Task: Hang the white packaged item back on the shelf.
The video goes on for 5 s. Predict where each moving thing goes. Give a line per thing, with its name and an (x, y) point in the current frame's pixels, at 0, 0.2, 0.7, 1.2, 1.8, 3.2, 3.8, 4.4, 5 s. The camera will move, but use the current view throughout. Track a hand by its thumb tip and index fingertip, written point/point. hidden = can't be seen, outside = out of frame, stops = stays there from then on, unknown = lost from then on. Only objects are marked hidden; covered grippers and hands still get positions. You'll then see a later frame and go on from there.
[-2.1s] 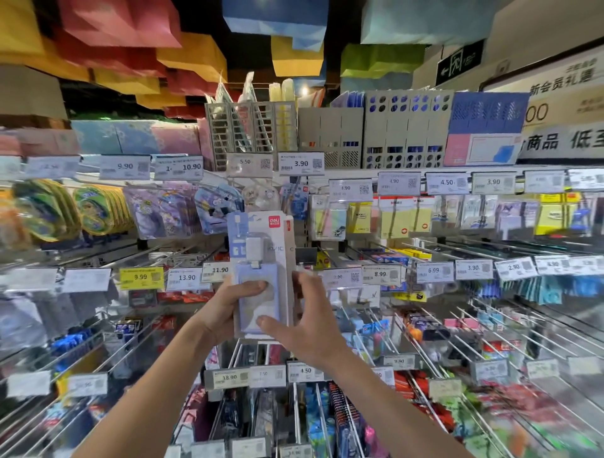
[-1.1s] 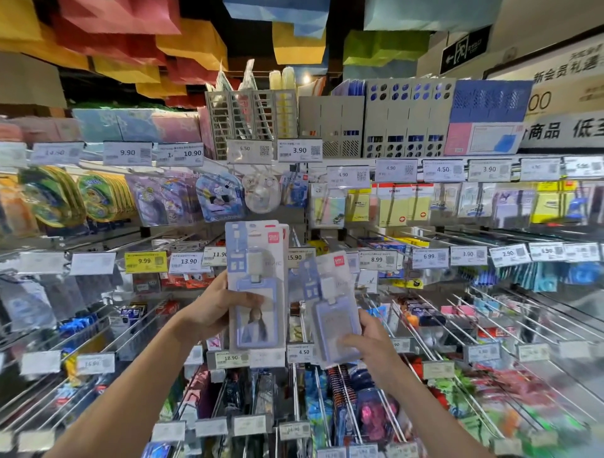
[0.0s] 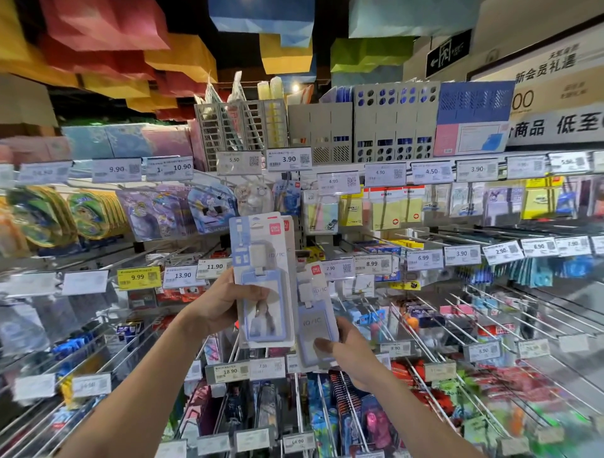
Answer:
white packaged blue card holder: (314, 316) (309, 317) (303, 308) (303, 301) hidden hidden hidden hidden hidden
white packaged card holder with portrait: (261, 280) (263, 280) (258, 279) (262, 282) (269, 280) (305, 315) (300, 294) hidden hidden
white packaged blue card holder: hidden hidden hidden hidden hidden (251, 270) (254, 274) (260, 274) (314, 318)
left hand: (275, 296)/(277, 280) (276, 292)/(278, 277) (269, 296)/(275, 279) (274, 296)/(278, 281) (281, 292)/(281, 279) (261, 257)/(272, 262) (264, 268)/(273, 268) (273, 265)/(277, 264) (256, 254)/(274, 268)
right hand: (316, 343)/(317, 324) (307, 344)/(310, 325) (293, 326)/(301, 314) (310, 313)/(320, 313) (263, 308)/(289, 288) (300, 330)/(304, 313) (301, 309)/(316, 304) (263, 295)/(288, 281) (317, 338)/(321, 320)

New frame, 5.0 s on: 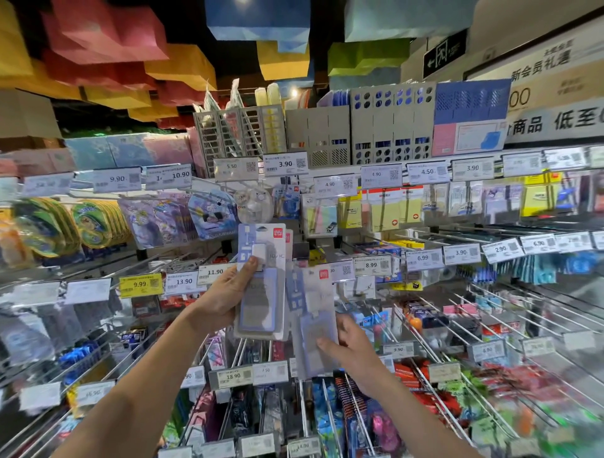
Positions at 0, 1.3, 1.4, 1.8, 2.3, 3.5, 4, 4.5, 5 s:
white packaged blue card holder: (315, 321) (302, 308) (302, 307) (297, 285) hidden hidden hidden hidden hidden
white packaged blue card holder: (261, 280) (259, 282) (258, 282) (260, 283) (277, 283) (300, 310) (301, 291) hidden hidden
white packaged card holder with portrait: hidden hidden hidden hidden (249, 276) (268, 276) (272, 282) (290, 304) (303, 318)
left hand: (255, 258)/(273, 272) (253, 259)/(269, 272) (253, 259)/(270, 273) (259, 261)/(271, 270) (255, 257)/(272, 266) (256, 251)/(269, 262) (258, 255)/(272, 258) (271, 274)/(274, 259) (264, 286)/(269, 252)
right hand: (318, 341)/(322, 323) (306, 315)/(307, 306) (306, 311)/(314, 308) (300, 284)/(294, 299) (280, 289)/(295, 290) (304, 308)/(306, 312) (307, 298)/(306, 314) (298, 322)/(294, 309) (303, 329)/(305, 317)

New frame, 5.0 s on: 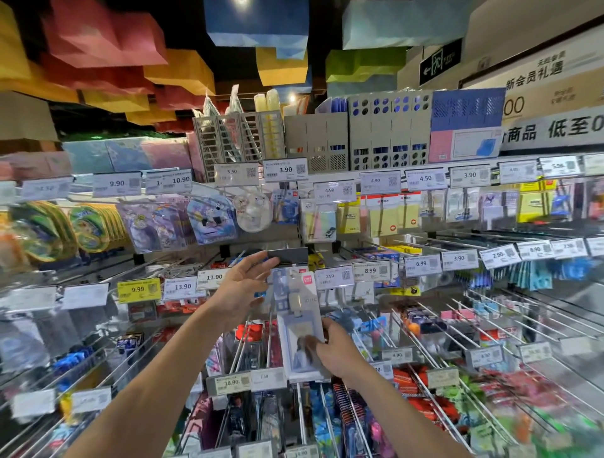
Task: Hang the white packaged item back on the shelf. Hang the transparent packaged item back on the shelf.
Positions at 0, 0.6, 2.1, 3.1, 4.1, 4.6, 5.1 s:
white packaged card holder with portrait: (302, 324) (292, 308) hidden hidden hidden hidden hidden
right hand: (302, 335)/(304, 323) (306, 321)/(309, 315) unknown

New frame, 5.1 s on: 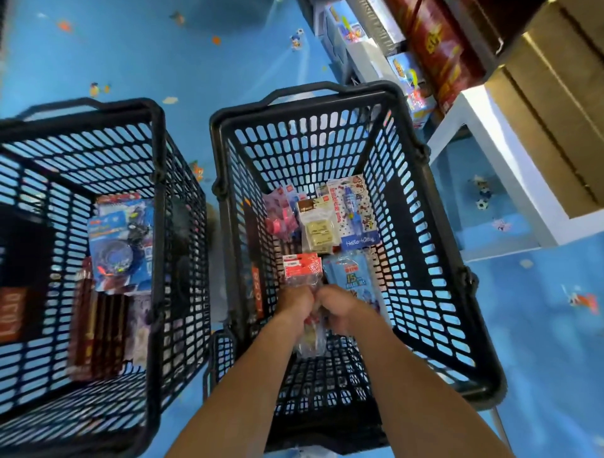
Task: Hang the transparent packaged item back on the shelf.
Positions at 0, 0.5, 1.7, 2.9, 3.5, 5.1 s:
transparent compass pack with red top: (306, 300) (314, 299) outside hidden hidden hidden
left hand: (306, 293)/(318, 297) (313, 310)/(326, 289) unknown
right hand: (315, 320)/(302, 308) (320, 312)/(308, 301) outside unknown

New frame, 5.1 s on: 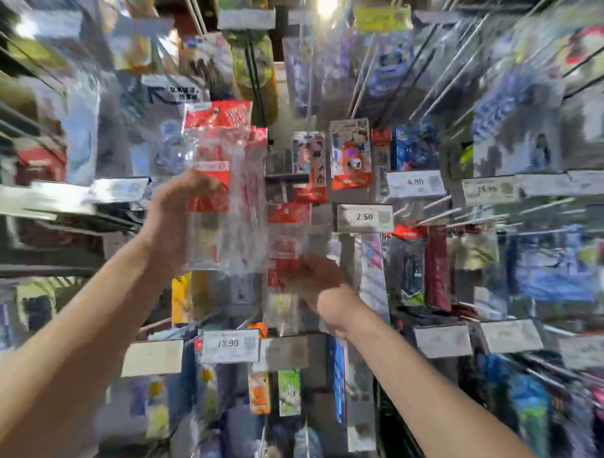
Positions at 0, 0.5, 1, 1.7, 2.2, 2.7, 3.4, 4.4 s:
transparent compass pack with red top: (286, 266) (284, 257) (284, 259) (286, 258) (284, 258) (290, 261) (294, 251) hidden
transparent compass pack with red top: (217, 187) (218, 201) (226, 205) (228, 212) (228, 210) (234, 223) (239, 262) (290, 259)
left hand: (231, 187)/(233, 209) (220, 196)/(249, 219) (227, 196)/(264, 234) (232, 207)/(262, 242) (233, 206)/(249, 217) (242, 215)/(242, 229) (262, 266)/(268, 254) (255, 214)/(262, 204)
right hand: (284, 286)/(290, 284) (278, 264)/(272, 256) (278, 262)/(274, 256) (281, 263)/(279, 261) (289, 265)/(279, 265) (290, 260)/(300, 257) (228, 302)/(247, 268) (285, 288)/(283, 262)

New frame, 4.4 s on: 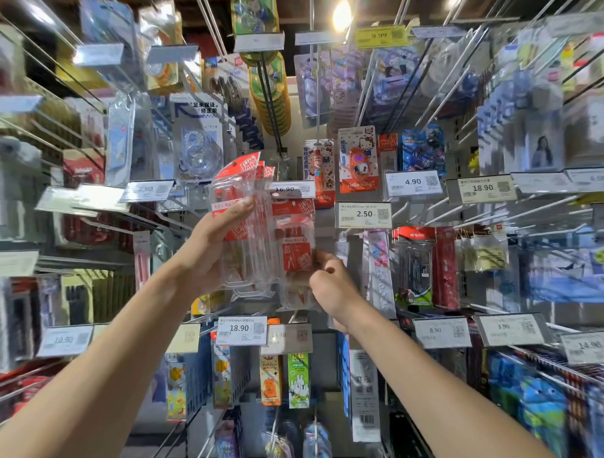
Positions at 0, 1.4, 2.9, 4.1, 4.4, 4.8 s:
transparent compass pack with red top: (238, 227) (245, 250) (292, 254) (296, 231) (296, 231) hidden
transparent compass pack with red top: hidden hidden (246, 227) (253, 254) (263, 267) (299, 271)
left hand: (261, 208)/(270, 203) (265, 229)/(268, 240) (246, 180)/(275, 200) (269, 222)/(277, 229) (253, 214)/(283, 235) (226, 186)/(252, 202)
right hand: (290, 278)/(290, 257) (288, 250)/(283, 249) (303, 269)/(294, 258) (252, 273)/(263, 252) (267, 268)/(269, 255) (305, 274)/(298, 268)

